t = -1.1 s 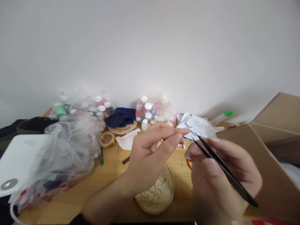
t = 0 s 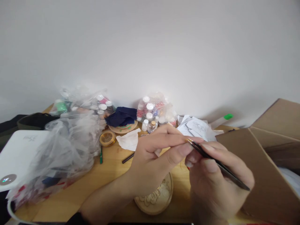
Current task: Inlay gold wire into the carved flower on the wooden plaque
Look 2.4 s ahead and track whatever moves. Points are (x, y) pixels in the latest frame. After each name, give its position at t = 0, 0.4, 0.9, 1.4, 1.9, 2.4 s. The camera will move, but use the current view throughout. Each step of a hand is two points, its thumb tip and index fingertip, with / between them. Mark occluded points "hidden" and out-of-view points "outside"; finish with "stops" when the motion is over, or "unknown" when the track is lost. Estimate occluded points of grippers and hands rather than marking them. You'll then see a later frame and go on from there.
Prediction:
black tweezers: (219, 164) (219, 167) (218, 165) (216, 162) (212, 158) (208, 152)
small piece of gold wire: (188, 140) (188, 141) (188, 139) (186, 138) (182, 136) (180, 136)
left hand: (192, 145)/(213, 141) (193, 145)/(210, 144) (191, 144)/(213, 142) (190, 143)/(209, 153) (184, 137)/(192, 156) (183, 136)/(184, 145)
right hand: (202, 161)/(206, 150) (202, 160)/(205, 148) (204, 160)/(205, 148) (204, 158)/(204, 146) (196, 151)/(196, 143) (198, 150)/(198, 139)

